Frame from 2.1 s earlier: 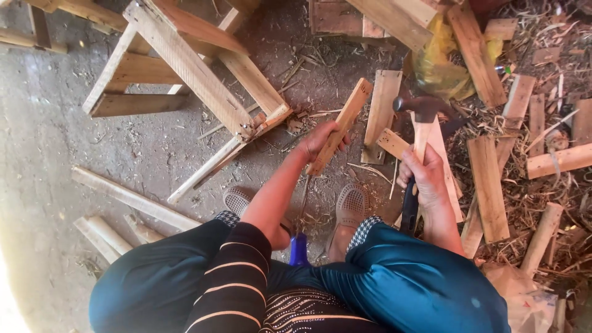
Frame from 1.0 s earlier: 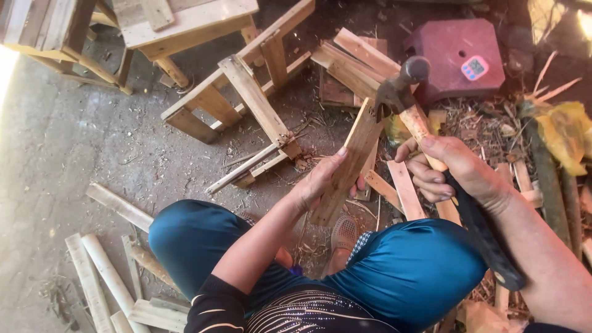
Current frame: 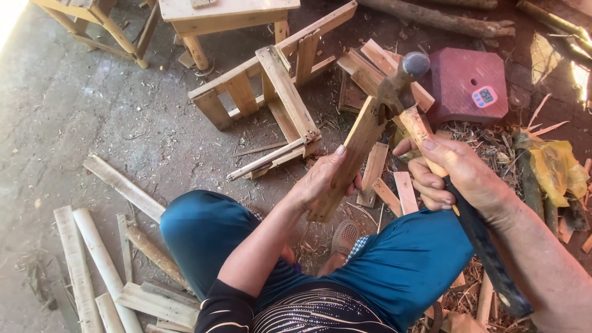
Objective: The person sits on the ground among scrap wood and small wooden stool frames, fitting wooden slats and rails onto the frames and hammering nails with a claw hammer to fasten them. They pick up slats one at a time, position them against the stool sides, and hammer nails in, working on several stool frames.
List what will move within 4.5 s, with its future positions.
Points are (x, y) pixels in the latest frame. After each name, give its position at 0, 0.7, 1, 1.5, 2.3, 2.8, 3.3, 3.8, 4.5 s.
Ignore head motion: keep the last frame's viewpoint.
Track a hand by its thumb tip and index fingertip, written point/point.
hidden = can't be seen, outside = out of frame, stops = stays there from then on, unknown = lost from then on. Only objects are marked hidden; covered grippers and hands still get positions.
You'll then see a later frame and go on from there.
claw hammer with black grip: (444, 174) (429, 186) (416, 194) (398, 215) (362, 207) (395, 216) (377, 210) (372, 212) (367, 214)
flat wooden slat with nail holes: (349, 159) (326, 168) (325, 182) (326, 194) (334, 191) (338, 188) (278, 132) (250, 108) (250, 103)
left hand: (340, 149)/(359, 177) (320, 160)/(342, 181) (336, 193)/(338, 191) (332, 211)/(334, 205) (346, 201)/(349, 196) (338, 176)/(347, 184) (278, 122)/(283, 128) (242, 100)/(246, 99) (238, 90)/(254, 94)
right hand: (425, 137)/(396, 152) (402, 154)/(380, 149) (394, 169)/(374, 164) (386, 187)/(371, 185) (359, 190)/(347, 186) (396, 185)/(376, 181) (374, 182)/(362, 181) (368, 186)/(357, 185) (362, 189)/(352, 188)

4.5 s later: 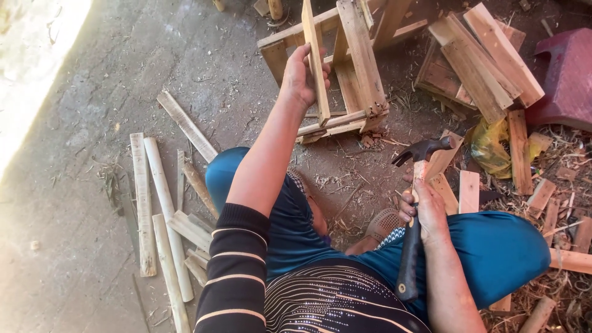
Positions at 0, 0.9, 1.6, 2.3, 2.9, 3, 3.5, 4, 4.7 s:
claw hammer with black grip: (416, 208) (416, 208) (413, 203) (413, 204) (412, 212) (410, 209) (405, 208) stops
flat wooden slat with nail holes: (316, 61) (316, 72) (321, 65) (346, 23) (335, 68) (329, 60) (301, 69) (309, 69) (310, 72)
left hand: (307, 43)/(324, 51) (311, 56)/(314, 59) (339, 65)/(304, 57) (339, 59)/(330, 12) (334, 66)/(358, 46) (325, 62)/(344, 50) (299, 80)/(314, 69) (308, 86)/(323, 75) (315, 83)/(327, 76)
right hand: (418, 181)/(407, 176) (417, 181)/(405, 176) (415, 177)/(403, 173) (414, 178)/(402, 174) (412, 184)/(402, 179) (411, 185)/(401, 179) (405, 182)/(396, 177) stops

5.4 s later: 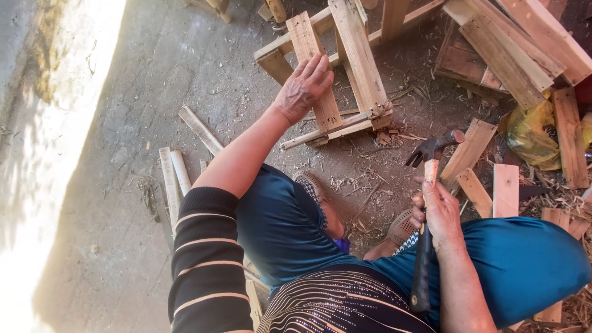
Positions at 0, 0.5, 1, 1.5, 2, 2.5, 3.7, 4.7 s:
claw hammer with black grip: (427, 211) (429, 217) (428, 213) (424, 220) (424, 217) (417, 203) (345, 104) (314, 63)
left hand: (315, 89)/(329, 71) (300, 85)/(317, 45) (282, 20)/(285, 26) (283, 29)/(286, 33) (284, 27)/(279, 33) (292, 40)/(283, 39) (278, 33)/(305, 37) (299, 40)/(307, 44)
right hand: (427, 184)/(417, 178) (428, 187)/(418, 182) (425, 187)/(415, 183) (422, 191)/(413, 186) (422, 189)/(413, 184) (414, 176)/(407, 176) (334, 102)/(343, 62) (306, 52)/(298, 16)

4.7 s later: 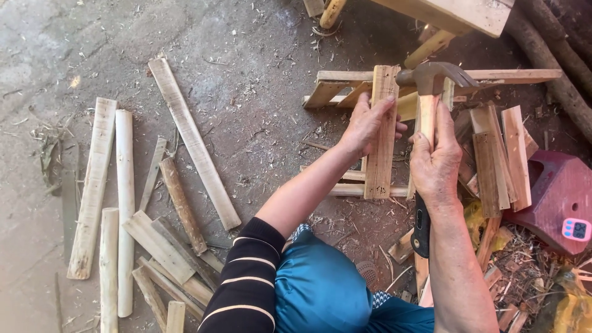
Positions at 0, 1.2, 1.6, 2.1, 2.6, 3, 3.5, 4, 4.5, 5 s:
claw hammer with black grip: (426, 148) (454, 256) (461, 255) (475, 264) (472, 258) (490, 228) (444, 134) (425, 126) (421, 122) (421, 122)
short round brown stick: (183, 205) (187, 187) (238, 164) (355, 116) (359, 109) (359, 108) (360, 107) (358, 107) (362, 108) (364, 107)
left hand: (391, 96)/(380, 95) (200, 198)/(186, 193) (253, 166)/(247, 151) (349, 135)/(349, 110) (357, 129)/(353, 107) (355, 130)/(351, 107) (353, 127)/(350, 108) (356, 127)/(350, 106) (359, 126)/(353, 107) (364, 124)/(357, 105)
right hand: (421, 130)/(440, 96) (462, 237)/(473, 214) (466, 241)/(484, 221) (480, 247)/(497, 229) (474, 242)/(490, 224) (482, 218)/(517, 183) (421, 128)/(437, 119) (412, 117)/(419, 113) (407, 115)/(415, 112) (406, 116)/(416, 112)

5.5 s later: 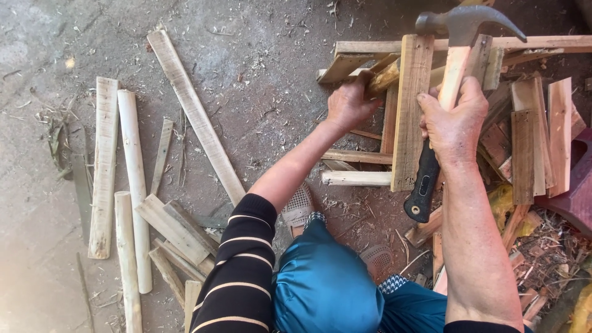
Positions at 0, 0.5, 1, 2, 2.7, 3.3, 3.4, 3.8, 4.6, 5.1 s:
claw hammer with black grip: (444, 106) (444, 106) (443, 106) (472, 128) (441, 124) (448, 128) (457, 118) (449, 123) (479, 170) (421, 224)
flat wooden slat with nail holes: (411, 113) (411, 113) (411, 113) (407, 118) (407, 120) (403, 121) (404, 115) (405, 121) (403, 116) (395, 111)
short round brown stick: (380, 83) (381, 88) (378, 87) (369, 95) stops
left hand: (376, 98)/(372, 79) (376, 105)/(373, 93) (375, 95)/(369, 78) (404, 86)/(400, 106) (404, 85)/(400, 105) (405, 85)/(401, 105) (404, 86)/(400, 105) (405, 88)/(404, 106) (401, 86)/(399, 103) (397, 105)/(388, 100)
right hand: (422, 98)/(441, 93) (423, 97)/(439, 92) (423, 96)/(439, 91) (466, 117)/(489, 87) (436, 112)/(447, 79) (443, 113)/(459, 78) (456, 112)/(473, 74) (443, 118)/(454, 85) (470, 161)/(492, 133) (432, 206)/(434, 207)

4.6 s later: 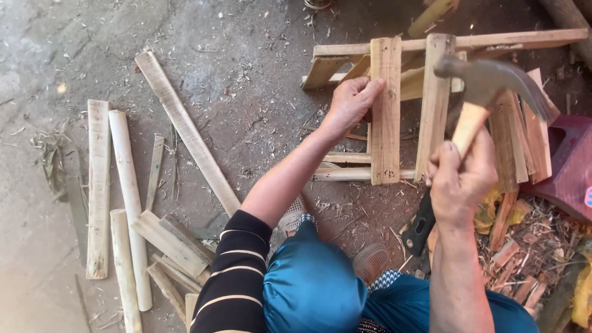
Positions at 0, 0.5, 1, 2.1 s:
claw hammer with black grip: (456, 153) (417, 217) (366, 210) (353, 209)
flat wooden slat with nail holes: (386, 111) (381, 108) (402, 115) (401, 111)
left hand: (380, 83)/(380, 99) (378, 100)/(371, 98) (390, 178)/(375, 164) (377, 171)/(364, 159)
right hand: (447, 145)/(463, 117) (427, 199)/(429, 199) (373, 194)/(369, 198) (366, 194)/(373, 190)

